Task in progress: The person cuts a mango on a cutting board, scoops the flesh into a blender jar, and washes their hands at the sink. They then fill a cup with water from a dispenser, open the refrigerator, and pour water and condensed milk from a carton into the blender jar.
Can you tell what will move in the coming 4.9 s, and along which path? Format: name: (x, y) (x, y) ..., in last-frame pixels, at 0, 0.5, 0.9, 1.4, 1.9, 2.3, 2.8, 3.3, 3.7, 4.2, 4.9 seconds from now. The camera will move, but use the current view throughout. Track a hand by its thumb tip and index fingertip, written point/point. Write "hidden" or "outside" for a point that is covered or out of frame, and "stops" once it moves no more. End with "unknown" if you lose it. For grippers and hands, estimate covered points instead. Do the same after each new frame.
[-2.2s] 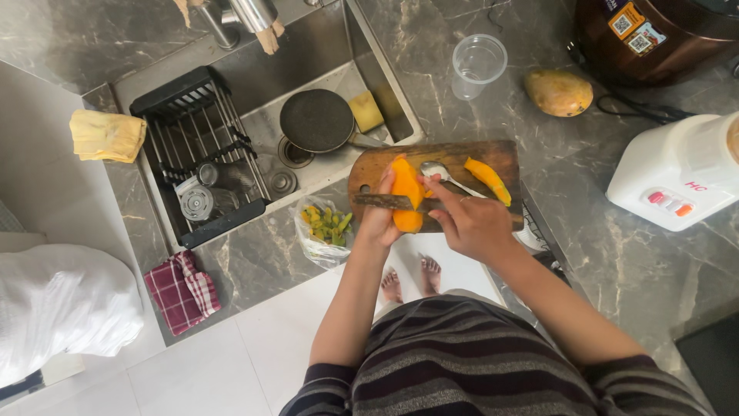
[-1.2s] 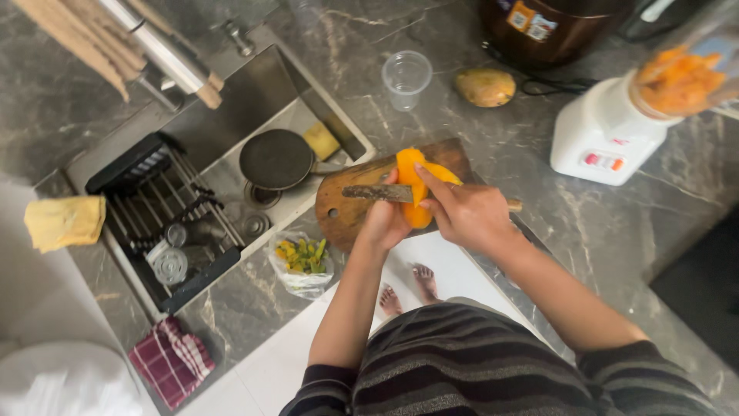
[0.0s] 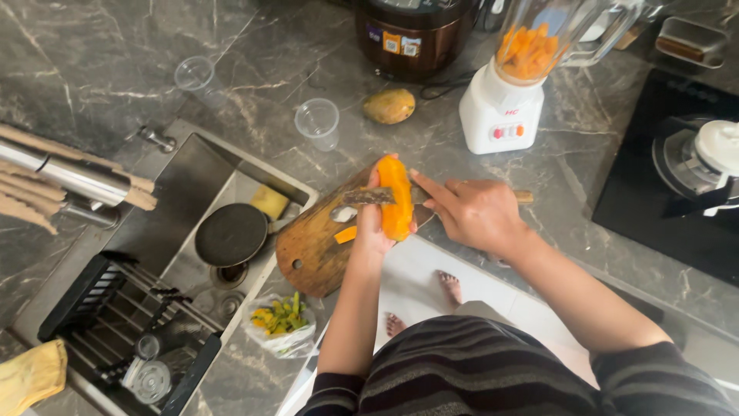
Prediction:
peeled mango: (395, 198) (530, 9) outside outside outside outside outside outside outside outside outside
knife with wooden handle: (421, 196) outside outside outside outside outside outside outside outside outside outside
left hand: (371, 170)/(393, 153) (540, 37)/outside outside outside outside outside outside outside outside outside outside
right hand: (428, 204)/(414, 174) (575, 10)/outside outside outside outside outside outside outside outside outside outside

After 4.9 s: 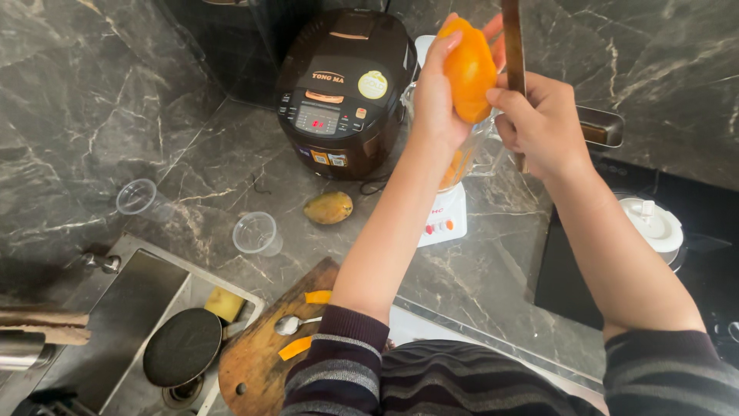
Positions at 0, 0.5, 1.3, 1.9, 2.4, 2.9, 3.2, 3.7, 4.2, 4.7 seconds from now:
peeled mango: (469, 70) (465, 73) (471, 81) (462, 87) (477, 62) (384, 129) (272, 264) outside (206, 355) (332, 248)
knife with wooden handle: (515, 67) (489, 123) (489, 126) (527, 104) (557, 75) (463, 109) (317, 197) (186, 363) (253, 319) (334, 254)
left hand: (453, 40)/(459, 16) (433, 36)/(449, 20) (446, 36)/(476, 21) (417, 41)/(461, 30) (433, 44)/(430, 4) (346, 148)/(326, 112) (244, 297)/(219, 276) outside (211, 351)/(194, 333) (337, 261)/(330, 225)
right hand: (495, 94)/(487, 93) (510, 151)/(527, 109) (505, 144)/(510, 99) (505, 132)/(511, 96) (515, 95)/(508, 80) (429, 137)/(419, 127) (311, 250)/(304, 246) (204, 403)/(204, 409) (260, 327)/(251, 296) (343, 260)/(339, 204)

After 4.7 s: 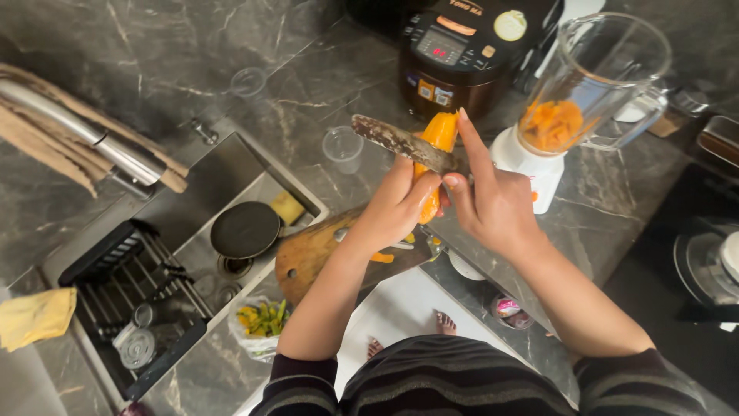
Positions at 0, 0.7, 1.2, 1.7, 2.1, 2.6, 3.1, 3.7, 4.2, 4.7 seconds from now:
peeled mango: (434, 164) (404, 152) (388, 144) (464, 123) (502, 107) (528, 82) (533, 61) (549, 60) (491, 79) (441, 112)
knife with wooden handle: (443, 162) (436, 144) (423, 136) (519, 86) (600, 77) (624, 26) (643, 9) (667, 32) (639, 48) (628, 39)
small rounded mango slice: hidden hidden (400, 105) (515, 58) (577, 45) (617, 15) (615, 1) outside (625, 29) (625, 41)
left hand: (437, 175)/(439, 144) (423, 158)/(415, 97) (387, 152)/(385, 104) (487, 121)/(497, 82) (548, 90)/(571, 49) (575, 53)/(572, 56) (582, 33)/(591, 23) (587, 45)/(591, 36) (525, 66)/(530, 49) (464, 107)/(472, 82)
right hand: (448, 171)/(468, 113) (444, 160)/(448, 98) (428, 151)/(434, 80) (523, 112)/(545, 35) (600, 98)/(635, 19) (624, 50)/outside (642, 37)/outside (670, 6)/(630, 16) (641, 34)/(607, 33) (636, 26)/(614, 39)

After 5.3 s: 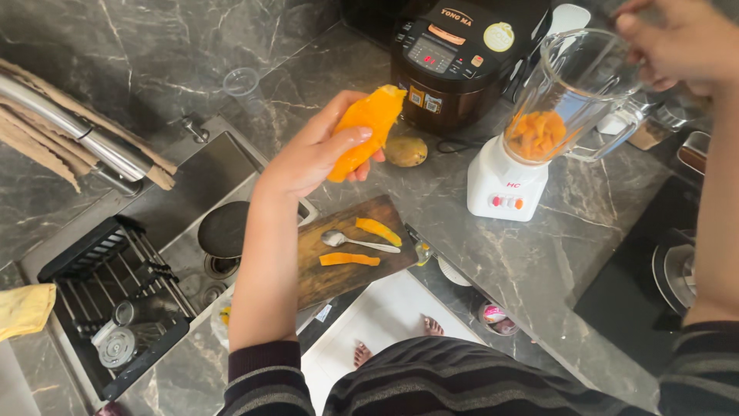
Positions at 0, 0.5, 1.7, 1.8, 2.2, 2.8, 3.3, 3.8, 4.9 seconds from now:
peeled mango: (365, 132) (239, 218) (233, 308) (227, 312) (236, 324) stops
knife with wooden handle: hidden hidden hidden hidden hidden (374, 216) (361, 230) (346, 258) (344, 257)
long thin mango strip: (349, 259) (349, 259) (349, 259) (349, 259) (349, 259) (360, 239) (320, 237) (314, 242) (318, 245)
left hand: (369, 130)/(378, 107) (221, 218)/(226, 201) (235, 318)/(209, 301) (229, 323)/(203, 310) (284, 286)/(281, 278) (347, 252)/(339, 242) (311, 255)/(301, 245) (304, 263)/(297, 259) (304, 269)/(296, 263)
right hand: (618, 20)/(618, 18) (344, 197)/(342, 190) (220, 289)/(223, 285) (223, 295)/(226, 289) (319, 245)/(317, 227) (385, 238)/(394, 218) (374, 245)/(375, 230) (353, 264)/(363, 264) (355, 267)/(363, 268)

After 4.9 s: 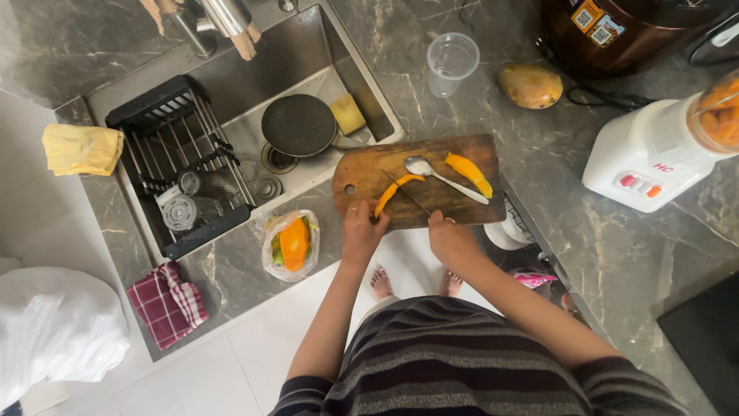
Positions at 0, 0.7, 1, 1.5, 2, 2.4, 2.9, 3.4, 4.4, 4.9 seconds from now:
knife with wooden handle: (421, 209) (418, 214) (414, 224) (418, 225) (455, 205) (514, 199) (508, 202) (412, 223) (408, 220) (403, 225)
wide mango strip: (470, 172) (470, 172) (470, 172) (470, 172) (470, 172) (475, 182) (448, 167) (355, 207) (374, 205) (374, 203)
left hand: (381, 212)/(375, 204) (380, 212)/(374, 205) (381, 211)/(375, 205) (386, 208)/(379, 205) (406, 199)/(399, 189) (477, 171)/(494, 155) (452, 176)/(449, 164) (357, 218)/(348, 208) (369, 219)/(360, 209) (369, 220)/(360, 208)
right hand: (432, 223)/(439, 226) (428, 227)/(437, 230) (425, 238)/(429, 236) (423, 237)/(433, 238) (462, 220)/(464, 229) (517, 213)/(516, 226) (511, 214)/(511, 222) (420, 234)/(429, 237) (420, 234)/(425, 233) (416, 237)/(420, 235)

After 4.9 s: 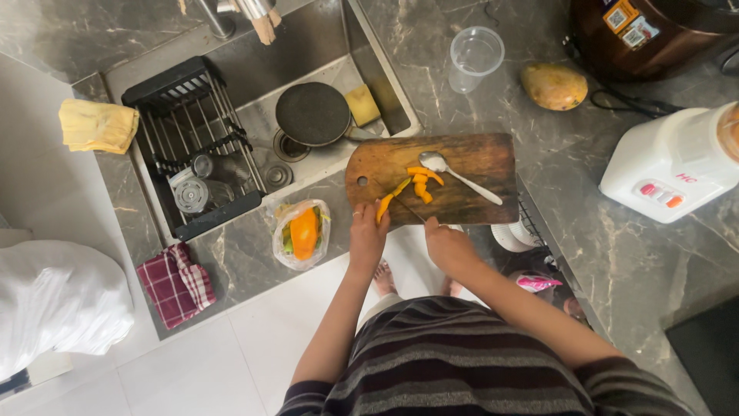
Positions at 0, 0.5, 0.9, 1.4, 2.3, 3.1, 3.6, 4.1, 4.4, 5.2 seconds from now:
knife with wooden handle: (420, 220) (419, 220) (417, 217) (418, 219) (416, 222) (470, 185) (485, 205) (511, 157) stops
metal spoon: (460, 178) (460, 178) (460, 178) (460, 178) (460, 178) (460, 178) (460, 178) (460, 178) (459, 175) (457, 193)
long thin mango strip: (423, 183) (423, 183) (423, 183) (423, 183) (423, 183) (426, 182) (432, 183) (434, 180) (432, 182) (437, 178)
wide mango strip: (390, 196) (394, 194) (396, 195) (401, 195) (401, 196) (411, 190) (428, 195) (430, 195) (428, 195) (432, 188)
left hand: (387, 213)/(379, 200) (386, 215)/(381, 208) (387, 213)/(381, 207) (395, 212)/(391, 201) (392, 212)/(387, 206) (421, 203)/(402, 174) (448, 208)/(425, 158) (449, 207)/(423, 161) (446, 209)/(415, 161) (446, 200)/(423, 160)
right hand: (433, 232)/(437, 230) (431, 236)/(434, 233) (433, 234)/(436, 233) (430, 234)/(432, 231) (430, 239)/(432, 235) (476, 192)/(481, 198) (487, 210)/(496, 213) (510, 168)/(519, 155) (475, 196)/(479, 181) (476, 204)/(471, 201)

